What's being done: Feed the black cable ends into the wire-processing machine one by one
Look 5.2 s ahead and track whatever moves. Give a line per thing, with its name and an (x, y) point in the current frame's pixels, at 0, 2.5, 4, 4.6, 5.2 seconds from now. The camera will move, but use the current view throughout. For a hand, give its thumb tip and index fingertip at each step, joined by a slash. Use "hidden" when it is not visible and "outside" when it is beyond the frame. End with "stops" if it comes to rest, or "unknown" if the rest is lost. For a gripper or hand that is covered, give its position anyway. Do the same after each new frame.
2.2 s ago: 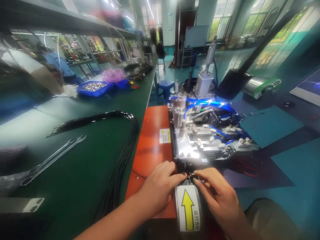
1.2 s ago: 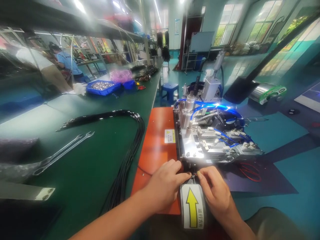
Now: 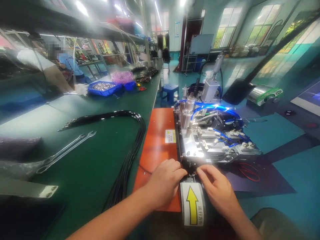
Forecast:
black cable: (143, 169) (148, 163) stops
black cable: hidden (132, 167) (151, 173) stops
left hand: (179, 177)/(185, 177) (127, 163)/(124, 164) (198, 196)/(201, 195) (196, 194)/(197, 194) (196, 193)/(195, 194)

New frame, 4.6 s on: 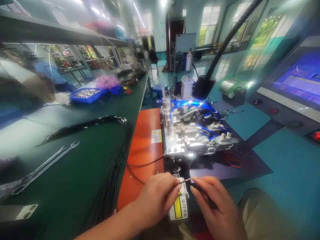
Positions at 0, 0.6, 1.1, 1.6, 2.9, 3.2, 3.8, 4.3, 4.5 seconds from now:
left hand: (178, 189)/(181, 189) (178, 188)/(179, 190) (178, 187)/(179, 189) (178, 189)/(180, 190) (178, 188)/(181, 190) (176, 185)/(180, 184) (166, 173)/(174, 172) stops
right hand: (197, 192)/(191, 181) (192, 184)/(189, 185) (188, 183)/(186, 185) (196, 173)/(194, 180) (191, 173)/(196, 186) (188, 171)/(194, 183) (182, 164)/(185, 176) stops

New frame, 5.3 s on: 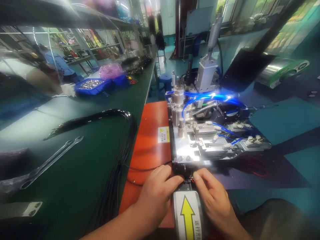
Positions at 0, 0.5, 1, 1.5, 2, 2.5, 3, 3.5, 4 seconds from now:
right hand: (194, 177)/(194, 186) (196, 178)/(194, 182) (196, 177)/(194, 182) (195, 177)/(193, 183) (200, 186)/(196, 181) (198, 185)/(194, 185) (198, 181)/(196, 185) (198, 180)/(191, 173) (197, 180)/(193, 179)

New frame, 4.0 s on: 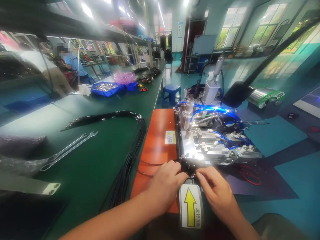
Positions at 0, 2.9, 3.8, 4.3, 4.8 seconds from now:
black cable: (144, 174) (147, 168) stops
black cable: hidden (129, 165) (163, 187) (151, 174) (148, 176)
left hand: (182, 180)/(187, 179) (132, 162)/(120, 164) (166, 168)/(162, 168) (195, 197)/(200, 195) (192, 191)/(195, 192)

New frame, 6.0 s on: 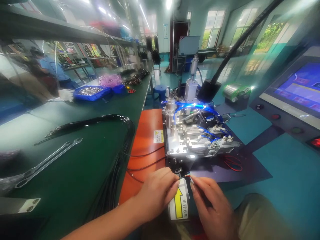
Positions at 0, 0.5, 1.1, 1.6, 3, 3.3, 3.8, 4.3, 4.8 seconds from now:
left hand: (178, 184)/(178, 186) (177, 184)/(179, 186) (176, 183)/(178, 184) (174, 179)/(179, 176) (167, 173)/(175, 171) (166, 175)/(174, 172) (169, 173)/(174, 173) (169, 177)/(174, 172) (169, 178)/(173, 174)
right hand: (195, 190)/(190, 179) (190, 180)/(187, 181) (192, 170)/(193, 182) (188, 169)/(191, 181) (184, 167)/(183, 173) (183, 167)/(183, 173) (183, 166)/(183, 175) (184, 167)/(182, 174) (186, 174)/(184, 174)

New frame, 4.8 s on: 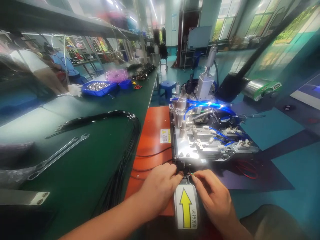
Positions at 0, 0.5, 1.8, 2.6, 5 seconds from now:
black cable: (138, 178) (138, 178) (137, 179) (135, 180) (139, 171)
left hand: (176, 182)/(181, 178) (176, 183)/(181, 177) (175, 183)/(178, 180) (172, 181)/(175, 182) (127, 152)/(109, 160)
right hand: (195, 180)/(192, 180) (194, 177)/(192, 181) (192, 171)/(191, 177) (185, 234)/outside outside

